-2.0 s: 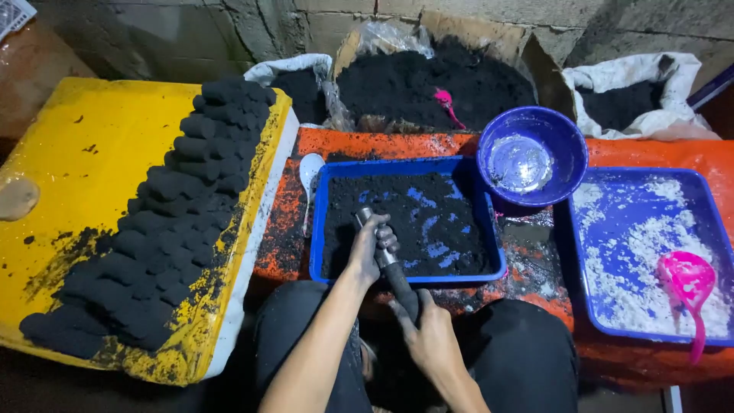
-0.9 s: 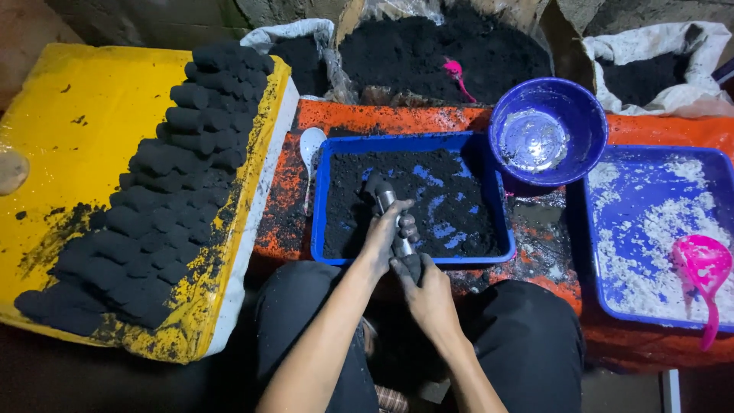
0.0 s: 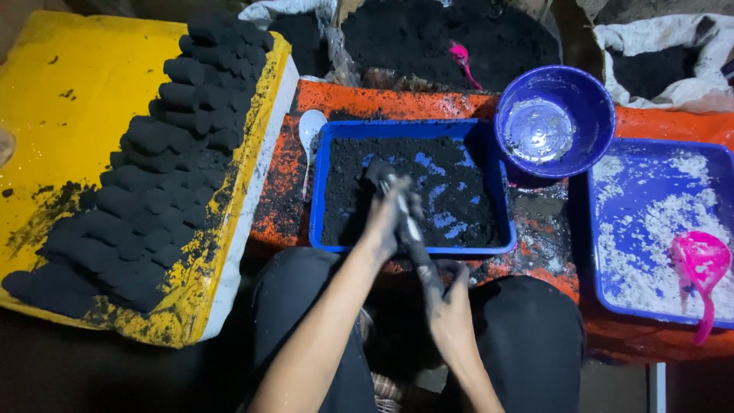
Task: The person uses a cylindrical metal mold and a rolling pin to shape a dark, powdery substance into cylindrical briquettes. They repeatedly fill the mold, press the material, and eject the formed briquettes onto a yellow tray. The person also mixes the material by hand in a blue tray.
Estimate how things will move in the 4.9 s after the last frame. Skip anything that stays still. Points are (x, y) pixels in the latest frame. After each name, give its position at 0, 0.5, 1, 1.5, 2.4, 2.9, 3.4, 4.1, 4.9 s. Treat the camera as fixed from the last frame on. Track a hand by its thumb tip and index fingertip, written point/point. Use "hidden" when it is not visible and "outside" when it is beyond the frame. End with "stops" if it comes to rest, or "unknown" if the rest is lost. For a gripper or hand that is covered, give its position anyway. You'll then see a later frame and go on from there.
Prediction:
cylindrical metal mold: (403, 211) (426, 215) (416, 212) (420, 215) (410, 217) (452, 207) (448, 199) (433, 179) (447, 169)
black rolling pin plunger: (423, 266) (439, 273) (428, 270) (428, 270) (419, 275) (449, 261) (445, 256) (470, 202) (476, 196)
black cylindrical briquette: (376, 172) (376, 172) (376, 172) (376, 172) (376, 172) (376, 172) (380, 178) (377, 181) (442, 195)
left hand: (410, 179)/(414, 187) (440, 202)/(443, 215) (408, 171)/(427, 177) (415, 174)/(402, 158) (419, 185)/(416, 188) (431, 183)/(422, 158) (384, 198)/(386, 162) (386, 198)/(377, 180) (440, 190)/(435, 186)
right hand: (430, 267)/(436, 269) (450, 249)/(429, 275) (437, 246)/(424, 285) (440, 246)/(423, 291) (429, 259)/(416, 295) (461, 242)/(439, 262) (452, 236)/(443, 258) (457, 212)/(482, 189) (444, 196)/(446, 183)

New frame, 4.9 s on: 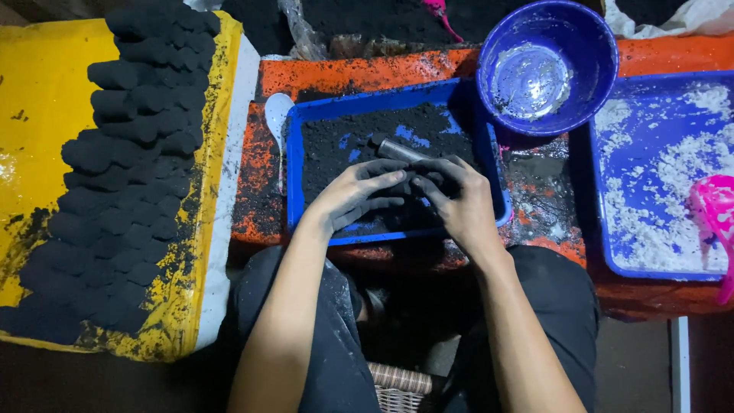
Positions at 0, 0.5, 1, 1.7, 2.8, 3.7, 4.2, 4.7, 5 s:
black cylindrical briquette: (408, 181) (404, 182) (404, 177) (406, 176) (393, 167) (403, 168) (380, 164) (281, 193) (33, 262)
left hand: (408, 175)/(407, 167) (410, 175)/(409, 168) (405, 169)/(401, 160) (412, 171)/(410, 160) (406, 157)/(403, 146) (410, 160)/(408, 149) (395, 152)/(393, 141) (310, 204)/(307, 169) (89, 275)/(60, 197)
right hand: (415, 180)/(416, 165) (413, 183)/(413, 168) (424, 174)/(431, 157) (414, 174)/(417, 166) (433, 163)/(435, 159) (420, 165)/(418, 161) (439, 159)/(440, 147) (433, 170)/(443, 151) (426, 181)/(430, 165)

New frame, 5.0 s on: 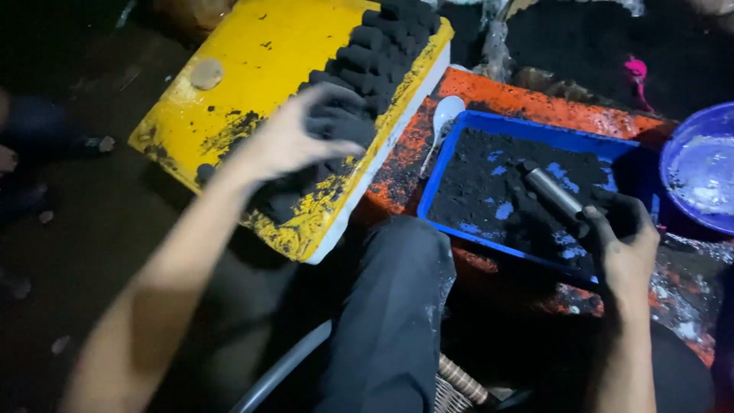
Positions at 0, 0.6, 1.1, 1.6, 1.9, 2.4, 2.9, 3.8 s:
black cylindrical briquette: (341, 130) (210, 176) (226, 179) (232, 180) (233, 179) (225, 179) (234, 175) (234, 172)
left hand: (363, 152)/(360, 99) (207, 193)/(213, 172) (213, 194)/(231, 169) (226, 190)/(240, 164) (226, 180)/(243, 155) (231, 188)/(229, 161) (253, 190)/(222, 145) (252, 190)/(227, 143)
right hand: (590, 210)/(599, 199) (587, 218)/(592, 215) (587, 218)/(591, 217) (581, 219)/(583, 220) (581, 219)/(585, 222) (581, 222)/(586, 223) (577, 222)/(577, 223) (581, 224)/(580, 221)

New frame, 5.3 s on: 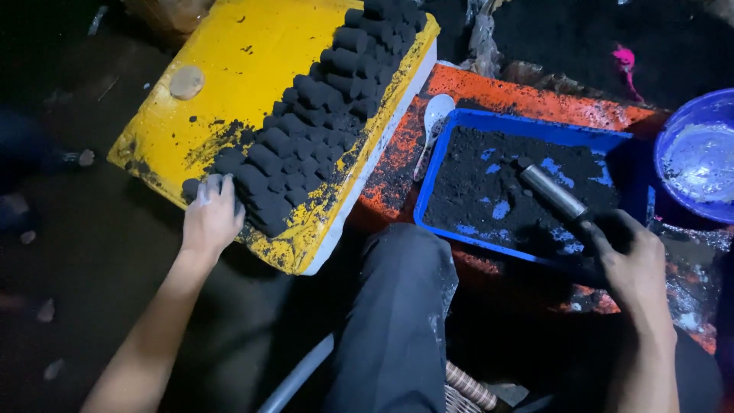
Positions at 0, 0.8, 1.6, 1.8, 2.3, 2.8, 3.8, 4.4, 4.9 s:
cylindrical metal mold: (553, 192) (553, 192) (553, 192) (553, 192) (553, 192) (553, 192) (510, 161) (504, 165) (499, 170)
black rolling pin plunger: (593, 226) (593, 226) (593, 226) (593, 226) (593, 226) (593, 226) (570, 168) (560, 173) (555, 176)
left hand: (242, 204)/(228, 177) (239, 199)/(229, 183) (389, 106)/(405, 128) (481, 136)/(469, 160) (477, 158)/(467, 156) (495, 189)/(474, 154) (503, 169)/(526, 152) (506, 171)/(515, 160) (508, 178)/(515, 168)
right hand: (588, 227)/(588, 221) (585, 223)/(582, 223) (586, 214)/(583, 217) (584, 218)/(585, 210) (570, 212)/(571, 204) (559, 212)/(576, 188) (589, 175)/(590, 182) (578, 188)/(584, 201) (579, 208)/(582, 188)

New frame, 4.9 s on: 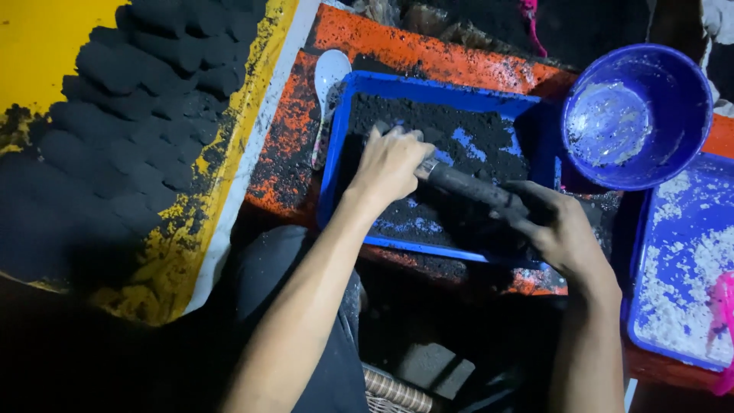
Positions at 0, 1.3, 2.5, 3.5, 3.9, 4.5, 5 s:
cylindrical metal mold: (411, 161) (410, 107) (406, 107) (423, 146) (421, 144) (428, 148) (427, 142)
black rolling pin plunger: (477, 190) (489, 148) stops
left hand: (421, 172)/(428, 160) (418, 128)/(419, 92) (410, 127)/(408, 85) (429, 173)/(424, 149) (424, 166)/(417, 149) (422, 169)/(417, 150) (428, 160)/(422, 148)
right hand: (501, 217)/(502, 188) (452, 209)/(459, 167) (429, 106)/(433, 107) (456, 143)/(461, 133) (443, 211)/(428, 189) (482, 104)/(460, 99) (459, 196)/(470, 177)

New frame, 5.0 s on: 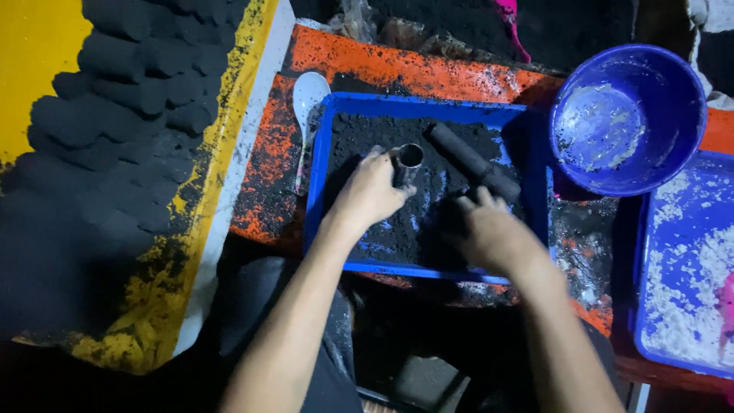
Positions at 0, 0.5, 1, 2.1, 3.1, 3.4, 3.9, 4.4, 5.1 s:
right hand: (445, 221)/(455, 198) (355, 260)/(356, 240) (354, 256)/(362, 255) (447, 142)/(445, 128) (398, 252)/(425, 234) (335, 248)/(339, 251) (377, 266)/(382, 259) (512, 106)/(498, 134) (460, 174)/(463, 146)

